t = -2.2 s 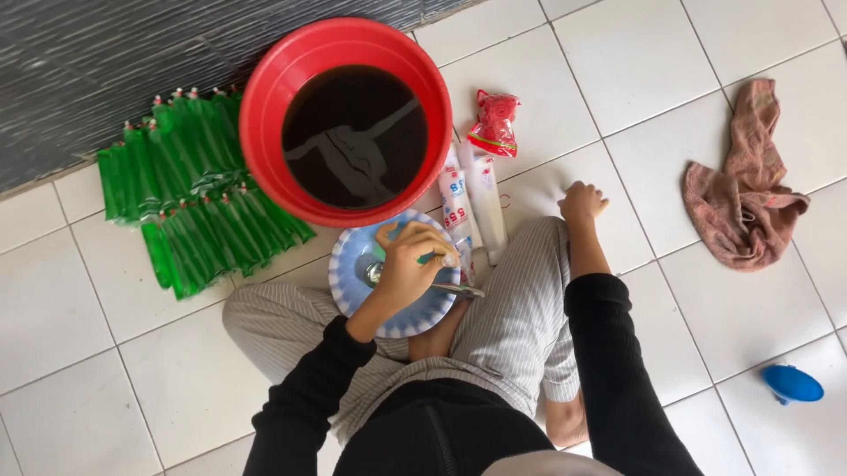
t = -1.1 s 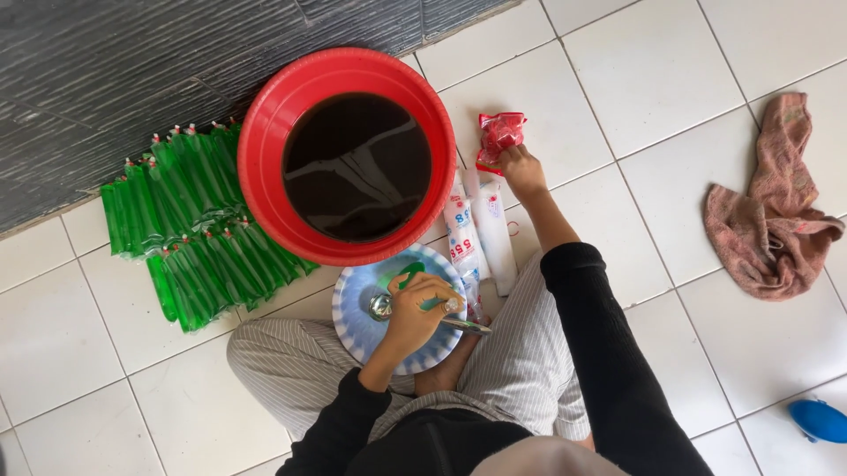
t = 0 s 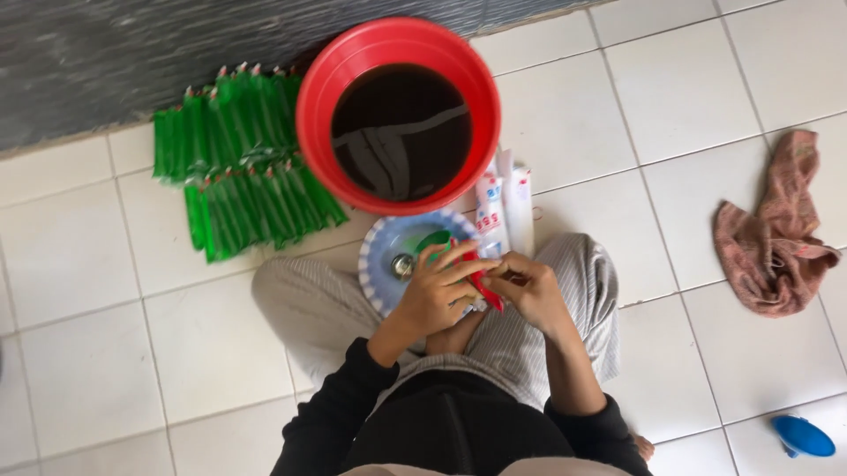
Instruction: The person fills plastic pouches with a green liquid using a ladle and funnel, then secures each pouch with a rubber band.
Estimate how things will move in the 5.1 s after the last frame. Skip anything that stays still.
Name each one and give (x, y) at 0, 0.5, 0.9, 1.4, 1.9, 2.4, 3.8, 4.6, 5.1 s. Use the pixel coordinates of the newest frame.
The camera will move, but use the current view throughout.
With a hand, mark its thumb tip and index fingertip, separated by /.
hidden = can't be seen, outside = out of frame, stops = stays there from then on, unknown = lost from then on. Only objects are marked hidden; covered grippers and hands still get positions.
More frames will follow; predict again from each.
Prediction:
bag of red rubber bands: (479, 274) (411, 297) (410, 297) (431, 283) (476, 255) (500, 218) (509, 142) stops
bunch of red rubber bands: hidden hidden hidden hidden (528, 226) (523, 226) (529, 207) stops
single red rubber band: hidden hidden hidden hidden hidden hidden hidden (523, 208) (411, 247)
left hand: (485, 290)/(477, 296) (411, 282)/(425, 294) (425, 299)/(425, 304) (428, 283)/(427, 290) (466, 257)/(462, 266) (484, 228)/(485, 236) (499, 274)/(498, 286) (462, 253)/(471, 262) (404, 251)/(402, 260)
right hand: (484, 279)/(485, 279) (460, 277)/(463, 278) (461, 286)/(431, 281) (451, 278)/(455, 268) (526, 217)/(516, 225) (515, 233)/(521, 218) (540, 231)/(540, 226) (512, 206)/(518, 206) (415, 242)/(422, 240)

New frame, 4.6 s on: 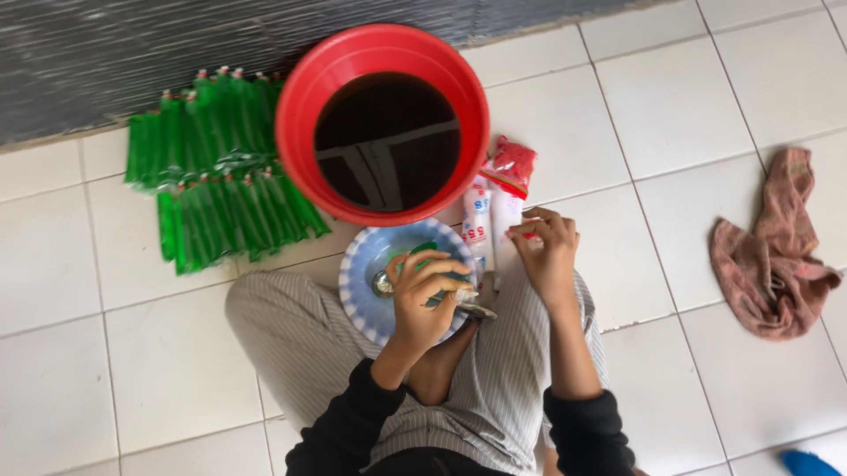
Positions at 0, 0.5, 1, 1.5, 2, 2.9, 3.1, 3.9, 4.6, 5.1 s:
single red rubber band: (519, 235) (410, 274) hidden hidden hidden hidden hidden (368, 222) (385, 253) (393, 269)
plastic pouch of green liquid: hidden (414, 292) (415, 331) (600, 373) (540, 246) (470, 176) (391, 277) (392, 218) (385, 257) (395, 281)
left hand: (459, 280)/(469, 290) (403, 278)/(400, 288) (442, 292)/(429, 295) (567, 337)/(568, 343) (492, 261)/(481, 233) (433, 190)/(418, 175) (411, 191)/(395, 178) (375, 205)/(370, 209) (383, 219)/(375, 229) (390, 246)/(391, 255)
right hand: (508, 233)/(514, 233) (414, 270)/(421, 267) (522, 240)/(528, 257) (513, 304)/(486, 341) (449, 235)/(440, 237) (417, 253)/(407, 226) (451, 189)/(431, 179) (377, 234)/(369, 225) (380, 246)/(386, 246) (399, 285)/(405, 302)

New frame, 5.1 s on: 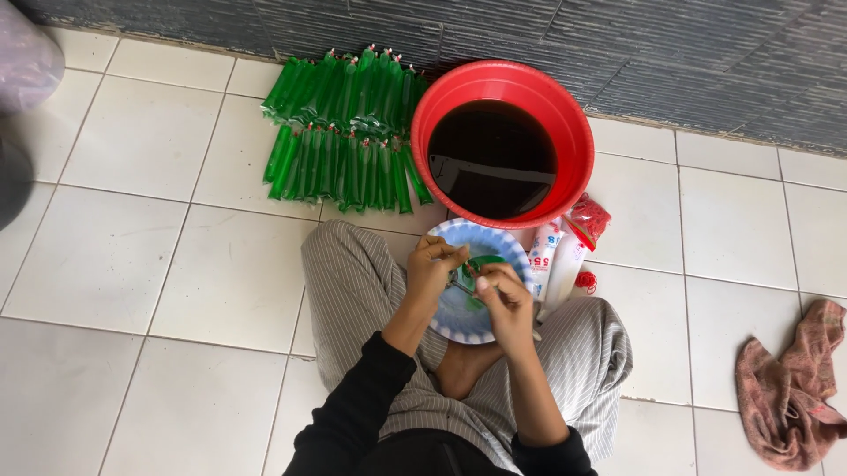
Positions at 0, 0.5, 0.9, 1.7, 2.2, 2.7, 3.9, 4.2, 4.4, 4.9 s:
single red rubber band: (468, 266) (473, 259) hidden hidden (511, 270) (510, 264) (508, 266) (495, 233) (430, 187) (393, 160)
plastic pouch of green liquid: (466, 278) (469, 274) (470, 283) (514, 310) (517, 294) (524, 301) (494, 319) (458, 272) (416, 231) (388, 180)
left hand: (468, 247)/(462, 256) (466, 245)/(456, 254) (498, 257)/(493, 253) (519, 278)/(525, 275) (506, 260)/(512, 262) (502, 254)/(506, 255) (493, 282)/(507, 284) (443, 288)/(459, 277) (412, 259)/(421, 244) (392, 229)/(388, 208)
right hand: (478, 279)/(476, 296) (492, 268)/(484, 248) (484, 268)/(481, 270) (517, 285)/(514, 278) (535, 276)/(540, 260) (507, 283)/(538, 242) (519, 258)/(505, 258) (504, 228)/(506, 215) (431, 251)/(442, 220) (401, 216)/(405, 197)

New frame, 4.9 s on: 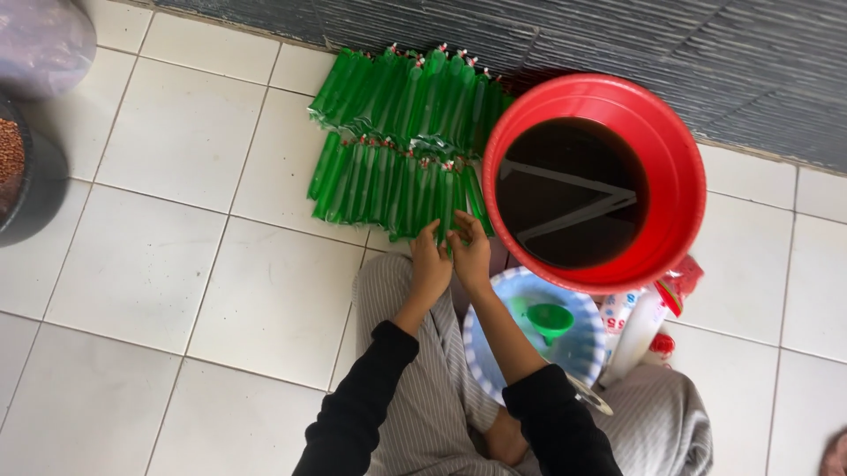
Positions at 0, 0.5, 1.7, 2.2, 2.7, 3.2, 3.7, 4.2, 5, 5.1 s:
single red rubber band: (449, 168) (442, 152) hidden hidden hidden hidden hidden hidden hidden hidden
plastic pouch of green liquid: (447, 206) (423, 180) stops
clear plastic pouch: hidden hidden (589, 290) (604, 323) (543, 343) (525, 363) (515, 344) (522, 339) stops
green funnel: (548, 321) (548, 321) (548, 321) (548, 321) (548, 321) (548, 321) (548, 321) (554, 297) (631, 391) (633, 395)
left hand: (439, 245)/(437, 220) (440, 230)/(436, 204) (557, 330)/(571, 319) (574, 329)/(581, 320) (567, 284)/(574, 283) (574, 322)/(575, 329) (542, 322)/(540, 320) (541, 334)/(536, 325) stops
right hand: (451, 231)/(457, 209) (454, 219)/(446, 199) (581, 287)/(588, 291) (622, 303)/(621, 304) (550, 353)/(542, 352) (579, 308)/(568, 295) (601, 324)/(617, 289) (550, 303)/(551, 303) (588, 370)/(590, 370) (588, 371)/(591, 372)

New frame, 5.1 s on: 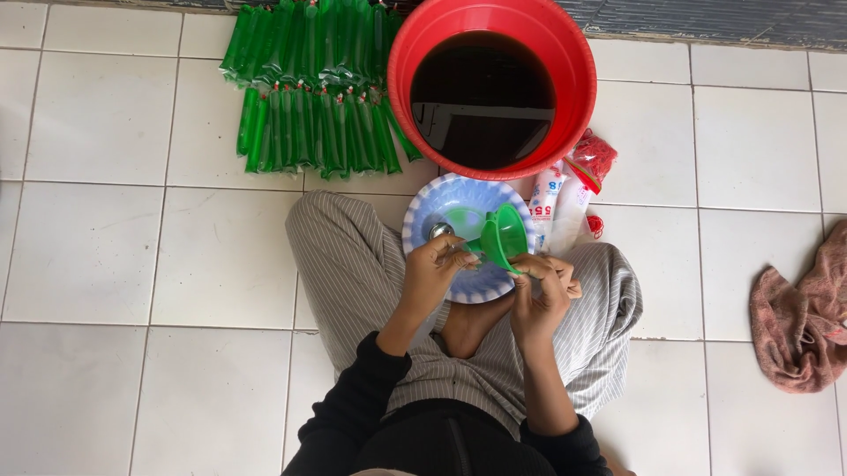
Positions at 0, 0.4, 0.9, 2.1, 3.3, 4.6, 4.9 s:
green funnel: (500, 238) (489, 235) (464, 212) (459, 166) (478, 161) (470, 171) (456, 167)
metal ladle: (479, 257) (479, 257) (479, 257) (508, 118) (525, 143) (568, 139) (525, 143)
left hand: (474, 255)/(471, 247) (489, 248)/(464, 210) (465, 231)/(454, 208) (454, 212)/(443, 169) (470, 186)/(454, 139) (475, 189)/(466, 137) (464, 185)/(456, 142)
right hand: (513, 267)/(516, 268) (509, 254)/(500, 264) (546, 220)/(548, 208) (531, 163)/(519, 155) (555, 184)/(553, 180) (598, 167)/(604, 168) (552, 166)/(551, 169)

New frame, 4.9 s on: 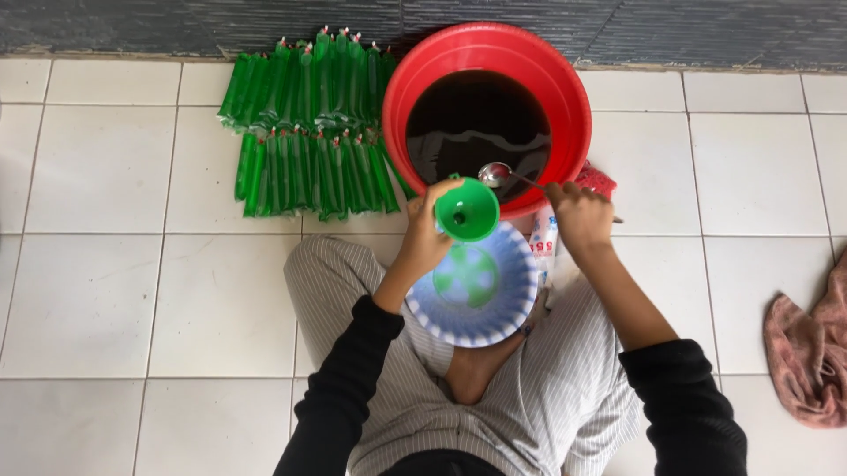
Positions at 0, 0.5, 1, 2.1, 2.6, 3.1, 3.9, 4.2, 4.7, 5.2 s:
clear plastic pouch: hidden hidden hidden (462, 239) (460, 230) (447, 236) (438, 225) (433, 242) stops
green funnel: (466, 210) (458, 220) (448, 219) (482, 185) (467, 174) (449, 196) (444, 192) (439, 203) (439, 212) (445, 195)
metal ladle: (533, 182) (515, 188) (524, 190) (532, 214) (551, 183) (518, 187) (506, 205) (513, 206) (508, 209) (506, 202)
left hand: (472, 219)/(463, 178) (462, 234)/(448, 196) (459, 238)/(432, 195) (496, 214)/(480, 139) (475, 208)/(458, 137) (458, 221)/(442, 167) (449, 201)/(434, 165) (444, 220)/(429, 178) (449, 228)/(430, 180) (459, 222)/(440, 157)
right hand: (557, 193)/(557, 195) (529, 196)/(537, 198) (549, 194)/(555, 193) (580, 244)/(580, 246) (586, 222)/(590, 223) (538, 209)/(539, 206) (522, 212)/(527, 215) (529, 209)/(534, 212) (533, 218)/(542, 217) (540, 223)/(549, 217)

